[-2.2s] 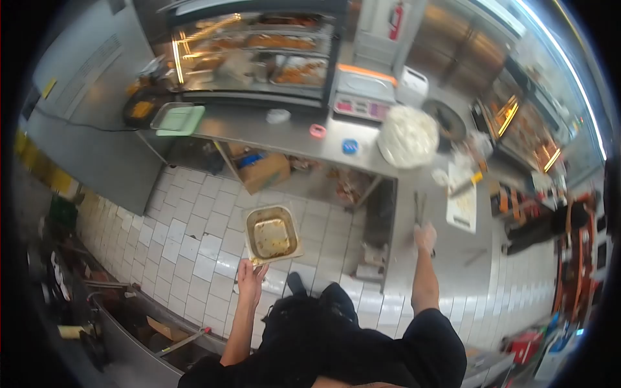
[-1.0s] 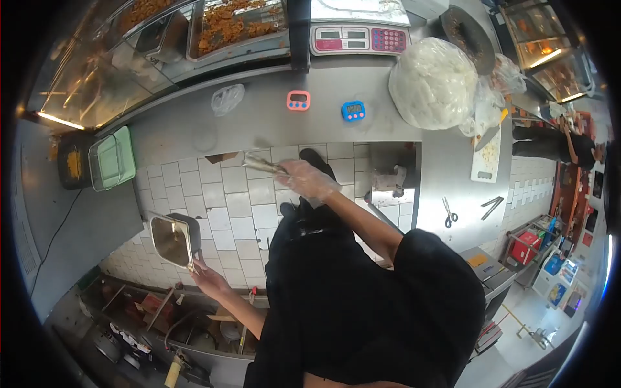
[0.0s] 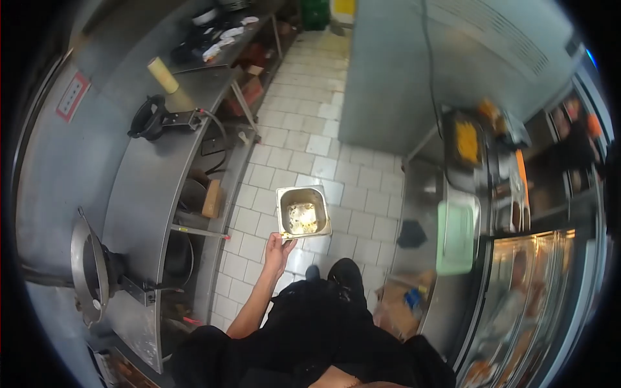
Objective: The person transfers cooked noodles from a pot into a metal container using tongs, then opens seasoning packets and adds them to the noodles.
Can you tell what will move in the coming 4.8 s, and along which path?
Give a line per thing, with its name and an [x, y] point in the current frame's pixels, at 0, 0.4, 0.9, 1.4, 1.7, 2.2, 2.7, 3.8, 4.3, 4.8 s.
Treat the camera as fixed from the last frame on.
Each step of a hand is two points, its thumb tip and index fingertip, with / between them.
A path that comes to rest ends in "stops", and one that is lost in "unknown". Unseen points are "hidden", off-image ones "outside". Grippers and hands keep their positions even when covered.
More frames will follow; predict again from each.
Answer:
square metal container: [303, 211] [313, 120] [276, 58] [243, 38] [238, 40] stops
metal tongs: [395, 264] [386, 223] [312, 49] [253, 0] [213, 6] [207, 17] [201, 24] [207, 23] [208, 23] [208, 13]
cooked yellow noodles: hidden hidden hidden [207, 11] [207, 11] [204, 20] [203, 28] [204, 28] [203, 30] [206, 22]
left hand: [278, 234]/[283, 236] [295, 128]/[299, 129] [269, 60]/[271, 60] [241, 37]/[243, 37] [239, 38]/[240, 41] [281, 53]/[283, 56] [281, 55]/[285, 59] [277, 56]/[281, 59] [279, 54]/[284, 58] [230, 28]/[232, 31]
right hand: [374, 289]/[379, 287] [381, 229]/[382, 227] [313, 52]/[316, 57] [258, 0]/[260, 2] [219, 2]/[218, 2] [209, 12]/[208, 13] [202, 19]/[201, 20] [206, 17]/[206, 18] [207, 18]/[206, 18] [210, 7]/[209, 7]

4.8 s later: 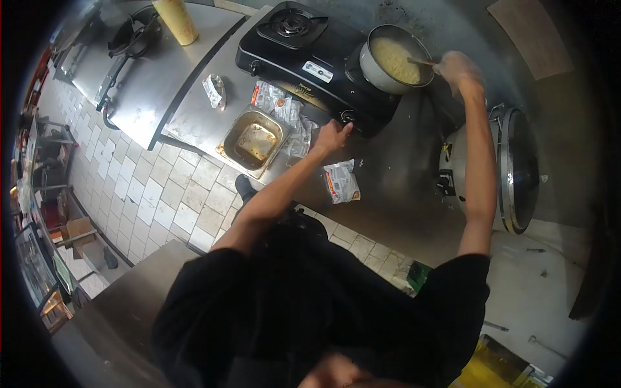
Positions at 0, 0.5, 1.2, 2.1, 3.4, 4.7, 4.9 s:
square metal container: [253, 140] [253, 140] [253, 140] [253, 140] [254, 146] [313, 91] [328, 81]
metal tongs: [423, 62] [433, 78] [381, 161] [373, 160] [379, 168] [385, 56] [385, 57]
left hand: [350, 128]/[340, 134] [335, 146]/[330, 133] [350, 215]/[350, 210] [390, 197]/[396, 184] [246, 116]/[252, 110] [273, 100]/[270, 112] [292, 88]/[288, 99]
right hand: [440, 67]/[447, 68] [437, 98]/[444, 101] [378, 170]/[385, 173] [390, 201]/[399, 196] [379, 185]/[381, 180] [402, 56]/[405, 55] [399, 54]/[409, 52]

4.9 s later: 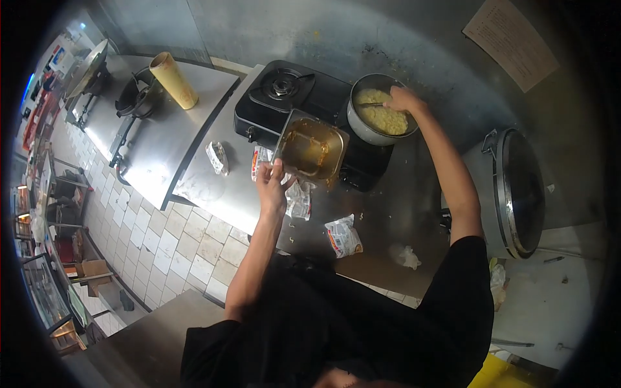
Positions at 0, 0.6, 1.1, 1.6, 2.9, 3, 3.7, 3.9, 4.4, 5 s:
square metal container: [311, 148] [324, 139] stops
metal tongs: [373, 105] [379, 100] [406, 78] [412, 76] [347, 129] [350, 122] [394, 111] [388, 114] [402, 113] [382, 123]
cooked yellow noodles: [381, 113] [381, 113] [380, 98] [380, 99] [322, 158] [326, 151] stops
left hand: [278, 159]/[276, 170] [308, 159]/[304, 168] [307, 154]/[307, 160] [311, 162]/[310, 169] [315, 163]/[318, 170] stops
right hand: [384, 101]/[395, 96] [393, 105]/[396, 108] [420, 89]/[423, 90] [429, 88]/[431, 86] [362, 121]/[366, 114] [367, 118]/[373, 107] [395, 104]/[410, 115] [388, 105]/[402, 116] [406, 98]/[421, 99] [384, 121]/[394, 121]

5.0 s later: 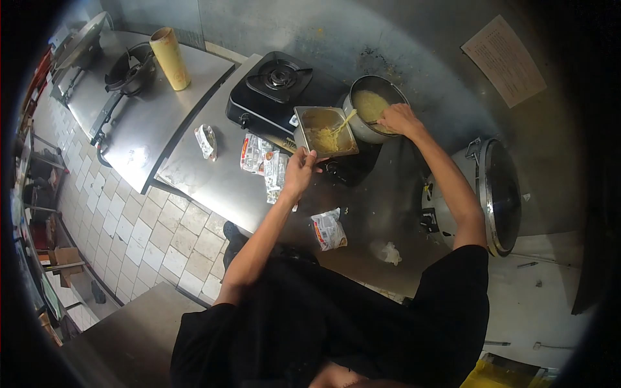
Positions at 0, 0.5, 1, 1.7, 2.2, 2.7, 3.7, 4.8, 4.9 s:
metal tongs: [376, 122] [389, 105] [396, 102] [378, 98] [336, 132] [357, 125] [377, 110] [398, 106] [396, 106]
cooked yellow noodles: [326, 139] [373, 110] [376, 109] [359, 104] [327, 139] [329, 134] [331, 129] [352, 117] [351, 118]
right hand: [380, 120]/[389, 121] [402, 112]/[408, 123] [414, 113]/[419, 118] [400, 113]/[405, 116] [353, 123]/[355, 124] [372, 121]/[378, 108] [376, 107]/[383, 108] [409, 117]/[415, 119] [409, 116]/[414, 119]

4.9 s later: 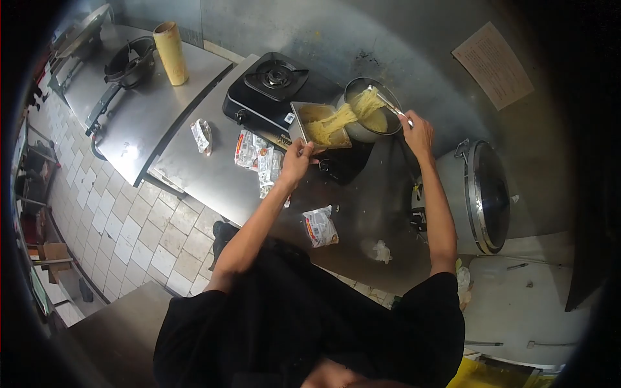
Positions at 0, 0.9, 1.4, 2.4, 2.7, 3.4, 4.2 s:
metal tongs: [390, 105] [336, 126] [389, 101] [373, 112] [381, 103] [390, 88] [339, 120]
cooked yellow noodles: [345, 115] [330, 125] [328, 124] [335, 119] [340, 113] [343, 107] [328, 123]
right hand: [402, 115]/[408, 118] [351, 122]/[356, 119] [397, 97]/[409, 100] [381, 116]/[387, 118] [394, 114]/[400, 118] [405, 103]/[411, 108] [350, 117]/[358, 108]

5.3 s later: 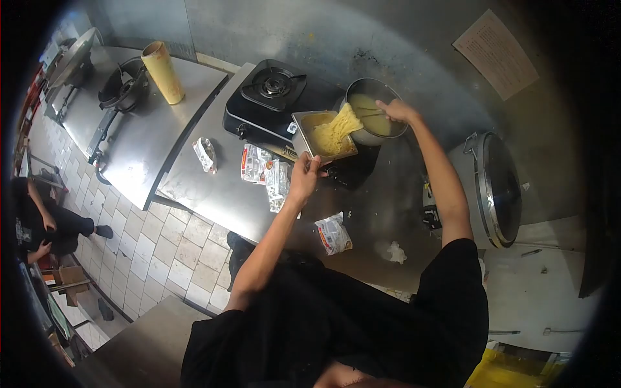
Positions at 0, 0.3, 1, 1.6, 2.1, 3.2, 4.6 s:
metal tongs: [372, 113] [368, 109] [388, 113] [396, 110] [343, 142] [376, 153] [335, 150]
cooked yellow noodles: [335, 132] [335, 131] [343, 123] [347, 121] [339, 132] [338, 133] [334, 141]
right hand: [376, 106]/[388, 120] [370, 104]/[381, 110] [399, 119]/[400, 129] [411, 121]/[411, 131] [354, 146]/[363, 140] [392, 163]/[401, 169] [352, 146]/[360, 147]

